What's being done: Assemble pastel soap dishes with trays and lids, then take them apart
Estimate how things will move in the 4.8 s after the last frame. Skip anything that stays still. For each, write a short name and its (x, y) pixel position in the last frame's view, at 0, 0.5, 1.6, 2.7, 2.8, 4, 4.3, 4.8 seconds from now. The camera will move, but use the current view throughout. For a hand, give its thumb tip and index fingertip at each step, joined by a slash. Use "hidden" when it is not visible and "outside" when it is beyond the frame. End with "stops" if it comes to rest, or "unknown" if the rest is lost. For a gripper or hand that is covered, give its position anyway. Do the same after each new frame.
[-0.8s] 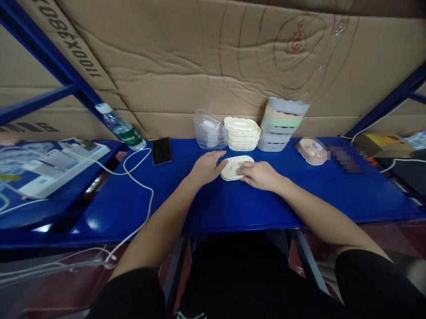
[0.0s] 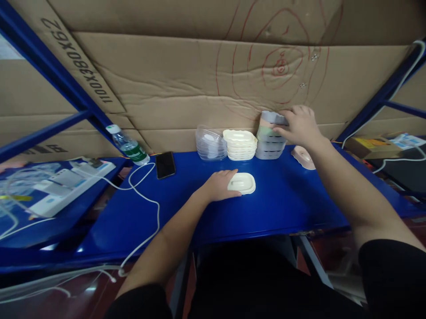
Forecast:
cream soap dish tray: (242, 183) (242, 183) (245, 192) hidden hidden hidden hidden hidden
grey soap dish base: (274, 118) (277, 106) (244, 177) (243, 183) (243, 183) (244, 184) (240, 184) (237, 187)
clear soap dish lid: (211, 137) (211, 137) (211, 137) (211, 137) (211, 137) (211, 137) (211, 137) (199, 130)
left hand: (241, 195)/(237, 170) (242, 195)/(237, 170) (244, 193)/(240, 159) (238, 200)/(237, 167) (238, 200)/(238, 166) (237, 199)/(238, 170) (232, 200)/(236, 170) (231, 188)/(223, 157)
right hand: (275, 129)/(277, 114) (283, 116)/(281, 107) (249, 167)/(244, 161) (251, 200)/(239, 169) (252, 200)/(239, 170) (261, 134)/(262, 120) (212, 143)/(212, 140) (203, 134)/(202, 138)

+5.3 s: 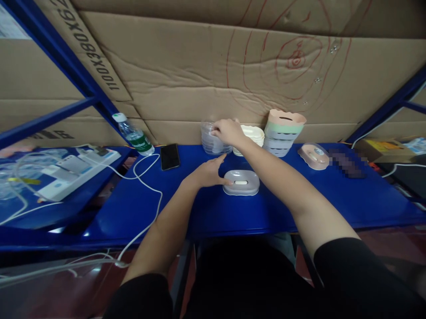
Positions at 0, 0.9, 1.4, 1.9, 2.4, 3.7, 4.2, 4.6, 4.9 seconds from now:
grey soap dish base: (241, 183) (241, 183) (245, 184) (248, 181) (300, 166) (305, 163) stops
clear soap dish lid: (213, 134) (243, 176) (247, 179) (250, 177) (300, 162) (305, 159) stops
cream soap dish tray: (253, 132) (253, 132) (253, 132) (253, 132) (253, 132) (248, 125) (252, 120) (238, 154) (245, 164)
left hand: (233, 185)/(228, 154) (237, 193)/(243, 162) (237, 196)/(247, 169) (240, 196)/(239, 156) (239, 190)/(239, 166) (241, 190)/(240, 169) (247, 180)/(231, 143) (240, 171)/(224, 142) (239, 180)/(236, 155)
right hand: (212, 132)/(213, 134) (254, 182)/(249, 150) (251, 198)/(241, 166) (249, 191)/(240, 174) (291, 163)/(299, 153) (254, 137)/(250, 137) (258, 136)/(258, 140) (242, 164)/(243, 164) (276, 138)/(278, 140)

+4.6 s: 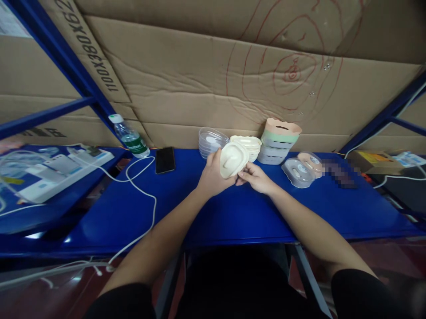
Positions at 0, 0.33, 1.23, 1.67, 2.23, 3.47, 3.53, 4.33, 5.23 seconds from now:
cream soap dish tray: (234, 160) (240, 171) (244, 191) (246, 193) (246, 193) hidden hidden hidden hidden
pink soap dish base: (284, 127) (284, 127) (291, 101) (250, 153) (243, 182) (240, 188) stops
clear soap dish lid: (213, 139) (213, 139) (213, 139) (213, 139) (213, 139) (213, 139) (213, 139) (218, 128) (241, 180)
left hand: (236, 177)/(220, 147) (235, 186)/(232, 161) (239, 208)/(241, 171) (247, 193)/(228, 148) (234, 199)/(242, 164) (231, 171)/(230, 150) (225, 159)/(224, 143) (216, 138)/(215, 133) (240, 194)/(242, 167)
right hand: (238, 171)/(239, 170) (272, 146)/(274, 148) (293, 119)/(285, 114) (265, 155)/(264, 156) (254, 196)/(249, 156) (245, 207)/(236, 175) (245, 207)/(236, 176) (245, 192)/(244, 163) (244, 195)/(239, 169)

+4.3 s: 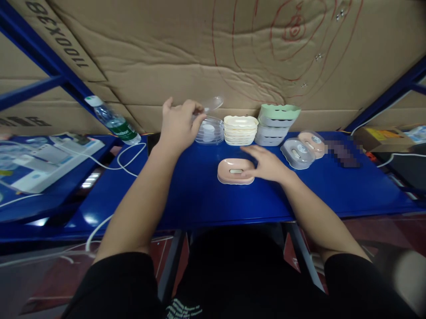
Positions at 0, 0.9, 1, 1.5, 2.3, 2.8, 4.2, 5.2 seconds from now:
pink soap dish base: (236, 172) (235, 173) (235, 172) (239, 172) (238, 172) (236, 169) (275, 158) (275, 158)
clear soap dish lid: (208, 107) (234, 165) (235, 166) (237, 168) (236, 168) (235, 166) (276, 154) (276, 154)
cream soap dish tray: (240, 123) (240, 123) (240, 123) (240, 123) (240, 123) (240, 123) (236, 123) (227, 148)
left hand: (205, 118)/(205, 113) (234, 178)/(236, 150) (235, 180)/(238, 152) (234, 183)/(241, 161) (233, 186)/(238, 158) (235, 182)/(237, 150) (232, 174)/(234, 160) (233, 169)/(224, 136)
right hand: (240, 176)/(239, 146) (238, 179)/(233, 152) (239, 182)/(233, 154) (241, 187)/(234, 158) (241, 189)/(233, 157) (236, 184)/(229, 165) (244, 127)/(242, 125) (228, 159)/(233, 159)

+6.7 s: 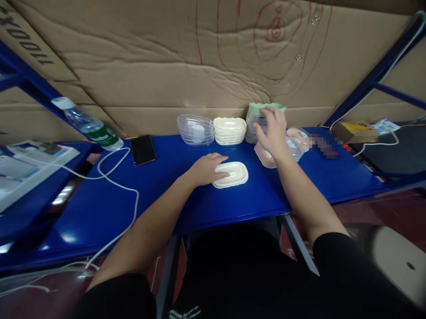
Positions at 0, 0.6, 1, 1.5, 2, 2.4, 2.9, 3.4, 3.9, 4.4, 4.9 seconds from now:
green soap dish base: (264, 110) (261, 108) (240, 116) (223, 136) (228, 168) (226, 173) (225, 171) (224, 171) stops
left hand: (228, 174)/(228, 159) (229, 174)/(228, 160) (232, 171)/(218, 134) (223, 161)/(204, 125) (227, 187)/(225, 144) (222, 193)/(225, 153) (218, 186)/(225, 151) (222, 186)/(225, 152) (224, 166)/(220, 145) (195, 136)/(193, 133) (192, 133)/(190, 131)
right hand: (252, 123)/(256, 110) (263, 110)/(262, 111) (255, 123)/(250, 126) (241, 133)/(240, 134) (235, 185)/(221, 152) (232, 189)/(220, 164) (233, 184)/(222, 162) (230, 186)/(220, 159) (225, 186)/(219, 155) stops

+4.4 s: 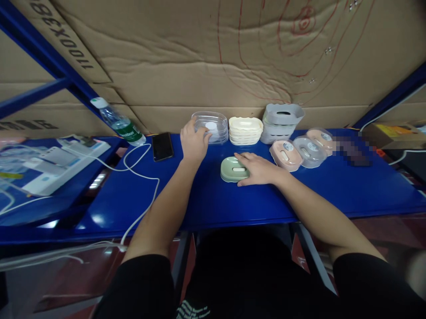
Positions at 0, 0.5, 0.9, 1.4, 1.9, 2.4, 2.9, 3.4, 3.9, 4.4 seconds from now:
green soap dish base: (235, 169) (235, 169) (239, 173) (239, 173) (236, 170) (234, 166) (258, 161) (261, 159) (263, 158) (265, 157)
clear soap dish lid: (210, 122) (207, 119) (252, 137) (237, 161) (236, 165) (234, 160) (258, 154) (262, 153) (263, 152) (265, 152)
cream soap dish tray: (246, 125) (246, 125) (246, 125) (246, 125) (246, 125) (246, 125) (246, 125) (253, 124) (241, 155) (232, 183)
left hand: (210, 134)/(208, 131) (207, 131)/(205, 129) (245, 159)/(248, 157) (225, 158)/(222, 131) (231, 182)/(237, 154) (232, 176)/(233, 145) (232, 140)/(234, 132) (234, 132)/(236, 129) (222, 145)/(220, 145) (229, 168)/(230, 170)
right hand: (237, 186)/(232, 154) (236, 187)/(231, 153) (235, 166)/(247, 120) (235, 172)/(234, 144) (237, 181)/(231, 152) (238, 177)/(225, 164) (246, 164)/(254, 152) (247, 158)/(256, 150) (241, 162)/(241, 130) (235, 184)/(230, 170)

